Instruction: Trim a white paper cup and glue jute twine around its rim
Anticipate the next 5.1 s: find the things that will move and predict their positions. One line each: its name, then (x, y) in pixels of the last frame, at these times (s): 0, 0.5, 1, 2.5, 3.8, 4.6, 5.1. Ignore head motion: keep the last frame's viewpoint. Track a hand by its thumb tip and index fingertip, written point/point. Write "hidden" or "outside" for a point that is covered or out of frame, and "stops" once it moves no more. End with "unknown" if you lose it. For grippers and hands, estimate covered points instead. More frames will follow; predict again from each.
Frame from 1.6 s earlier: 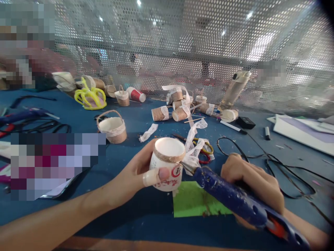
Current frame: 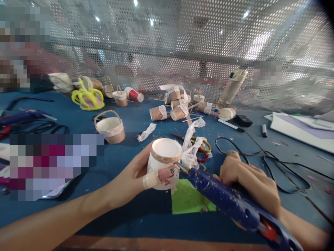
white paper cup with twine band: (165, 164) (164, 164) (165, 164) (167, 162) (176, 170) (179, 173) (179, 173)
blue hot glue gun: (235, 205) (239, 200) (236, 206) (262, 192) (236, 171) (231, 173) (230, 172)
left hand: (170, 171)/(175, 151) (164, 170)/(172, 149) (166, 171)/(174, 151) (171, 167)/(174, 148) (188, 177)/(183, 158) (189, 180)/(185, 159) (189, 180)/(185, 159)
right hand: (218, 178)/(231, 193) (221, 177)/(235, 191) (220, 181)/(234, 197) (220, 177)/(237, 186) (201, 175)/(209, 172) stops

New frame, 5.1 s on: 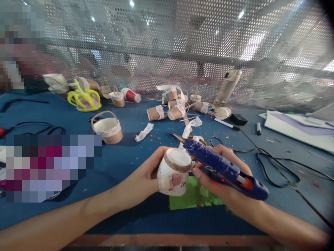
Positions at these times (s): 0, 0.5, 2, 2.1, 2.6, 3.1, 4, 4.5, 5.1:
white paper cup with twine band: (175, 171) (175, 171) (175, 170) (175, 170) (175, 173) (174, 176) (170, 172) (164, 168) (161, 164)
blue hot glue gun: (222, 168) (218, 167) (217, 168) (218, 168) (217, 171) (215, 174) (226, 172) (232, 167) (229, 185)
left hand: (184, 176)/(181, 157) (184, 178)/(182, 158) (184, 188)/(185, 161) (184, 188)/(185, 161) (184, 188)/(184, 164) (183, 191)/(185, 163) (175, 182)/(180, 159) (164, 171)/(176, 153) (161, 166)/(171, 149)
right hand: (197, 172)/(202, 168) (196, 172)/(200, 168) (195, 175)/(200, 169) (195, 176)/(200, 169) (195, 178)/(199, 169) (195, 180)/(199, 171) (201, 172)/(203, 170) (207, 164)/(215, 168) (210, 179)/(223, 182)

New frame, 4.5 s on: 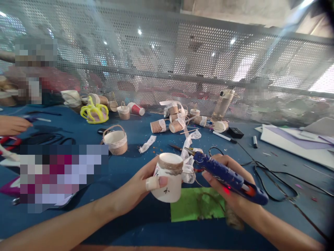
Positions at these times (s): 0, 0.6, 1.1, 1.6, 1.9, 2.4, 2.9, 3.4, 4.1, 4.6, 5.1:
white paper cup with twine band: (169, 177) (165, 173) (166, 170) (165, 171) (166, 169) (164, 171) (166, 173) (164, 174) (166, 176) (173, 180) (174, 180)
blue hot glue gun: (227, 177) (225, 194) (223, 200) (225, 201) (224, 203) (225, 199) (224, 205) (226, 199) (231, 184) (221, 179) (218, 179)
left hand: (168, 179)/(178, 164) (166, 175)/(174, 160) (171, 174)/(173, 158) (169, 175)/(172, 158) (171, 175)/(172, 158) (167, 175)/(172, 160) (170, 177)/(174, 162) (166, 178)/(173, 163) (169, 181)/(175, 166) (180, 184)/(183, 168) (183, 183)/(184, 169)
right hand: (206, 175)/(212, 178) (208, 188)/(220, 191) (209, 185)/(222, 193) (210, 181)/(224, 193) (212, 180)/(223, 195) (212, 182)/(224, 192) (212, 184)/(224, 196) (212, 185)/(225, 192) (213, 177)/(224, 183) (197, 184)/(202, 174) (198, 178)/(204, 176)

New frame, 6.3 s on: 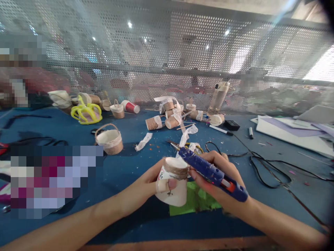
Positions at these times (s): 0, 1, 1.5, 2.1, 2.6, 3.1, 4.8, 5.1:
white paper cup with twine band: (173, 181) (172, 186) (172, 186) (172, 189) (173, 188) (164, 177) (158, 164) (153, 166)
blue hot glue gun: (210, 173) (207, 179) (207, 177) (209, 180) (207, 179) (213, 169) (266, 192) (243, 194)
jute twine spool: (224, 160) (224, 160) (224, 160) (224, 160) (224, 160) hidden (209, 162) (200, 156)
left hand: (177, 181)/(182, 167) (181, 189)/(184, 175) (181, 190)/(184, 173) (181, 196)/(180, 172) (182, 197)/(184, 173) (164, 180)/(173, 160) (157, 165)/(166, 151) (149, 163)/(164, 151)
right hand: (194, 175)/(198, 171) (195, 184)/(196, 177) (194, 184)/(196, 179) (195, 184)/(195, 180) (192, 183)/(195, 179) (196, 172)/(199, 168) (239, 173)/(237, 174) (236, 185)/(226, 189)

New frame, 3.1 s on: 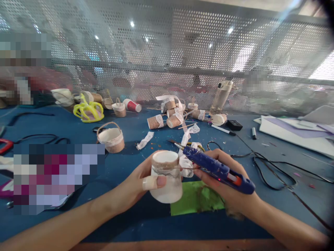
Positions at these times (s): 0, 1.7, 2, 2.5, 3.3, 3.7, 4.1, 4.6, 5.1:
white paper cup with twine band: (166, 176) (160, 163) (155, 165) (145, 180) (158, 200) (168, 200) (165, 178) (163, 182) (147, 193)
blue hot glue gun: (216, 169) (273, 195) (249, 196) (247, 192) (234, 172) (236, 168) (226, 187) (221, 207) (220, 187)
left hand: (166, 179)/(175, 160) (159, 164)/(168, 150) (151, 162)/(166, 150) (129, 175)/(168, 163) (138, 225)/(180, 184) (162, 211)/(183, 182) (161, 177)/(176, 160) (157, 175)/(180, 164) (131, 175)/(177, 197)
right hand: (198, 172)/(201, 168) (243, 174)/(242, 175) (241, 187)/(230, 190) (226, 195)/(231, 189) (207, 173)/(217, 174) (207, 174)/(213, 171) (203, 196)/(209, 190) (214, 228)/(213, 209) (209, 213)/(212, 195)

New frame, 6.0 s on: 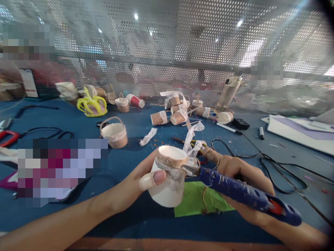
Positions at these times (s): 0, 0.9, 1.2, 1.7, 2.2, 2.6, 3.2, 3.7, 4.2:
white paper cup with twine band: (169, 176) (168, 167) (168, 167) (166, 168) (166, 172) (164, 174) (175, 173) (176, 173) (178, 176)
blue hot glue gun: (244, 194) (241, 199) (242, 200) (243, 197) (244, 207) (240, 195) (233, 179) (232, 180) (231, 170)
left hand: (162, 174)/(179, 161) (172, 172)/(174, 152) (169, 172)/(174, 152) (163, 174)/(174, 152) (166, 182)/(175, 157) (165, 177)/(175, 160) (185, 175)/(186, 159) (185, 175)/(186, 159) (185, 177)/(187, 161)
right hand: (219, 191)/(231, 190) (218, 177)/(234, 190) (219, 176)/(235, 190) (220, 176)/(235, 189) (220, 181)/(237, 194) (218, 178)/(233, 188) (203, 185)/(218, 179) (204, 181)/(213, 178) (203, 172)/(214, 173)

